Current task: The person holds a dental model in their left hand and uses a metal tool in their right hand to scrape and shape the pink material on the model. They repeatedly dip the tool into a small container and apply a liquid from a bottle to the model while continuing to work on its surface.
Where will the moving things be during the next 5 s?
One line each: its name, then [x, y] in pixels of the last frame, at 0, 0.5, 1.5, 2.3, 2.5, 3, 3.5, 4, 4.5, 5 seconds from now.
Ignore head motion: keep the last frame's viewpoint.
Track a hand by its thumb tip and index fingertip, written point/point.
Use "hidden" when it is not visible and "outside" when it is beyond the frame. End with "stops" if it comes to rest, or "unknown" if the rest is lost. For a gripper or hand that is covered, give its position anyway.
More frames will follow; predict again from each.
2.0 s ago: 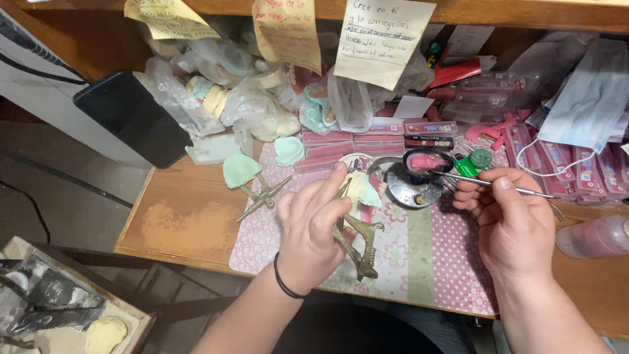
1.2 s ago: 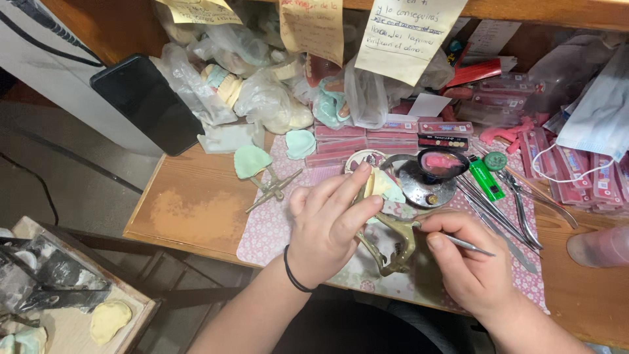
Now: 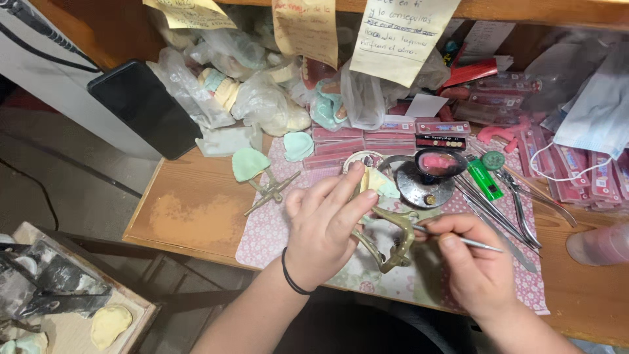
dental model with pink wax on brass articulator: [379, 208] [377, 207] [362, 205] [360, 207] [361, 206] [359, 204] [358, 205] [360, 205] [359, 204] [356, 202]
thin metal wax spatula: [452, 237] [445, 253] [479, 254] [448, 251] [440, 258] [442, 263] [516, 224] [510, 229] [447, 267] [444, 268]
left hand: [333, 217]/[372, 194] [331, 219]/[367, 192] [330, 230]/[345, 188] [368, 233]/[338, 186] [374, 234]/[338, 183] [370, 235]/[335, 179] [370, 239]/[335, 182] [375, 245]/[327, 178] [376, 250]/[348, 179] [368, 247]/[323, 181]
right hand: [447, 237]/[434, 227] [440, 257]/[427, 245] [468, 253]/[456, 246] [455, 262]/[441, 249] [449, 271]/[431, 254] [449, 276]/[432, 262] [514, 222]/[498, 208] [505, 227]/[494, 214] [453, 284]/[433, 265] [454, 285]/[434, 267]

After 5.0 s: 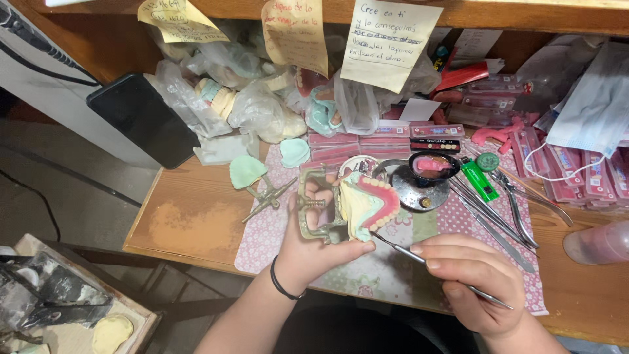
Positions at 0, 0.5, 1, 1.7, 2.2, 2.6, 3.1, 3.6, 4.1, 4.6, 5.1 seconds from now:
dental model with pink wax on brass articulator: [353, 206] [349, 203] [335, 196] [335, 197] [335, 198] [333, 194] [338, 199] [354, 221] [345, 248] [351, 237] [354, 248]
thin metal wax spatula: [440, 269] [519, 213] [477, 190] [500, 251] [490, 253] [497, 246] [510, 240] [501, 270] [402, 235] [411, 225] [409, 238]
round metal alcohol burner: [420, 191] [420, 191] [423, 191] [419, 210] stops
left hand: [366, 250]/[320, 185] [369, 245]/[343, 193] [351, 235]/[320, 183] [347, 238]/[312, 175] [346, 238]/[305, 171] [347, 236]/[307, 171] [351, 239]/[309, 175] [354, 262]/[336, 186] [317, 280]/[349, 210] [346, 290]/[309, 225] [358, 273]/[361, 234]
right hand: [451, 286]/[430, 268] [547, 213]/[521, 210] [500, 164]/[479, 182] [539, 228]/[514, 244] [515, 230]/[489, 249] [524, 227]/[499, 242] [546, 231]/[511, 237] [488, 275]/[472, 262] [358, 300]/[397, 264] [360, 284]/[402, 244] [353, 290]/[396, 254]

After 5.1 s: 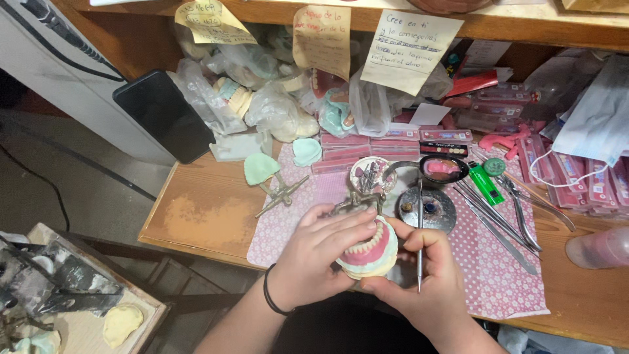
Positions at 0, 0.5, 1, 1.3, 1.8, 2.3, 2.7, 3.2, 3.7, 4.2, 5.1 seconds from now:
dental model with pink wax on brass articulator: [367, 244] [369, 241] [377, 237] [376, 236] [374, 239] [371, 239] [372, 241] [372, 239] [373, 235] stops
thin metal wax spatula: [420, 236] [477, 251] [509, 203] [504, 200] [460, 253] [445, 250] [442, 244] [454, 258] [507, 209] [505, 220] [453, 271]
left hand: [370, 268]/[374, 230] [374, 262]/[375, 227] [388, 258]/[384, 220] [387, 260]/[380, 224] [385, 272]/[377, 225] [382, 277]/[374, 225] [383, 272]/[375, 229] [380, 271]/[374, 226] [380, 257]/[373, 214] stops
right hand: [364, 285]/[406, 251] [457, 257]/[451, 243] [519, 199]/[508, 196] [511, 193]/[498, 192] [483, 255]/[464, 252] [468, 254]/[452, 249] [466, 253]/[450, 243] [476, 269]/[460, 256] [519, 202]/[502, 200] [520, 216]/[501, 216] [472, 285]/[454, 270]

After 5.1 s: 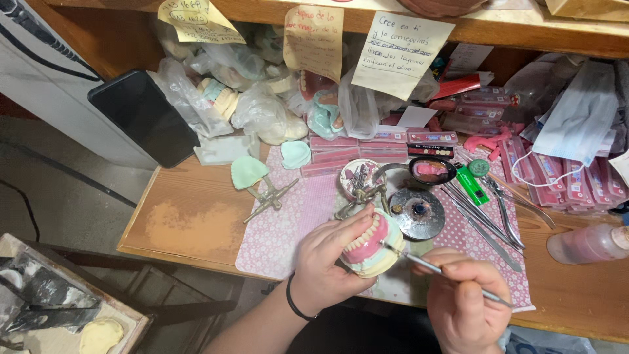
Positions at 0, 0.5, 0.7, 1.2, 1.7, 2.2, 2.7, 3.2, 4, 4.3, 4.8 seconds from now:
dental model with pink wax on brass articulator: [371, 242] [372, 242] [372, 242] [380, 252] [384, 251] [384, 255] [387, 259] [388, 259] [378, 247] stops
thin metal wax spatula: [447, 274] [449, 256] [445, 262] [500, 204] [476, 254] [455, 258] [451, 251] [451, 255] [497, 198] [500, 209] [459, 245]
left hand: [378, 259]/[369, 219] [380, 262]/[371, 221] [379, 259]/[371, 221] [384, 276]/[382, 233] [384, 277]/[393, 232] [386, 282]/[393, 233] [388, 287]/[398, 239] [390, 290]/[396, 238] [382, 272]/[376, 230] [376, 268]/[387, 229] [381, 277]/[389, 231]
right hand: [466, 288]/[447, 273] [471, 267]/[452, 253] [473, 273]/[451, 260] [505, 195]/[488, 195] [499, 256]/[474, 250] [480, 259]/[460, 254] [474, 249]/[455, 247] [474, 248]/[456, 249] [504, 189]/[488, 190] [512, 204]/[495, 204] [479, 242]/[462, 240]

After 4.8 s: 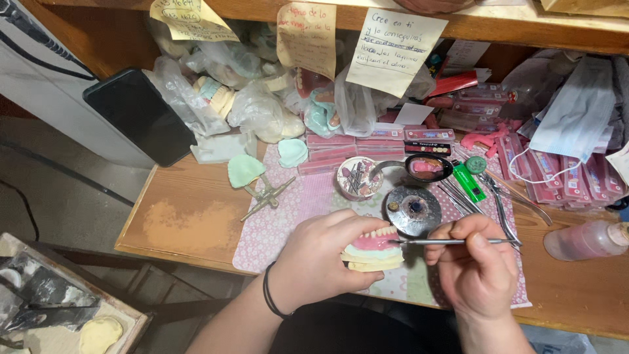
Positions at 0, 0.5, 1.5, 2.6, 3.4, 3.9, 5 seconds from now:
dental model with pink wax on brass articulator: [372, 248] [374, 250] [375, 251] [370, 238] [369, 239] [372, 234] [372, 235]
thin metal wax spatula: [454, 242] [453, 239] [463, 240] [437, 241] [459, 239] [492, 193] [443, 243]
left hand: [376, 275]/[384, 228] [379, 276]/[386, 230] [375, 273]/[386, 232] [370, 258]/[377, 220] [370, 260]/[376, 221] [376, 253]/[381, 217] [381, 258]/[374, 200]
right hand: [474, 239]/[457, 236] [475, 233]/[456, 234] [490, 238]/[470, 236] [458, 241]/[441, 237] [480, 239]/[463, 233] [503, 184]/[485, 185] [453, 242]/[437, 239]

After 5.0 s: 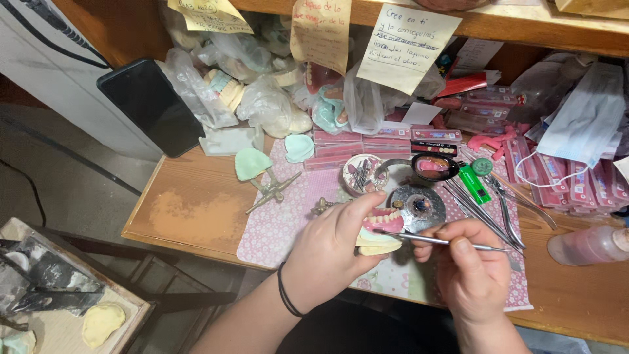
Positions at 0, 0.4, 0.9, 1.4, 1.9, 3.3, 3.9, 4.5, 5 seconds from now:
dental model with pink wax on brass articulator: [376, 231] [375, 230] [375, 233] [377, 240] [382, 244] [373, 240] [367, 239] stops
thin metal wax spatula: [447, 242] [450, 242] [463, 238] [502, 201] [469, 244] [439, 257] [441, 249] [509, 196] [473, 226]
left hand: [385, 254]/[380, 196] [381, 253]/[375, 197] [375, 256]/[374, 199] [389, 258]/[380, 218] [394, 262]/[380, 222] [384, 263]/[361, 217] [377, 264]/[355, 213] [369, 261]/[368, 223] [369, 261]/[362, 227]
right hand: [457, 241]/[441, 237] [467, 244]/[452, 238] [473, 240]/[454, 232] [503, 192]/[488, 189] [485, 247]/[464, 239] [452, 258]/[437, 252] [456, 249]/[442, 244] [515, 189]/[502, 188] [492, 226]/[477, 221]

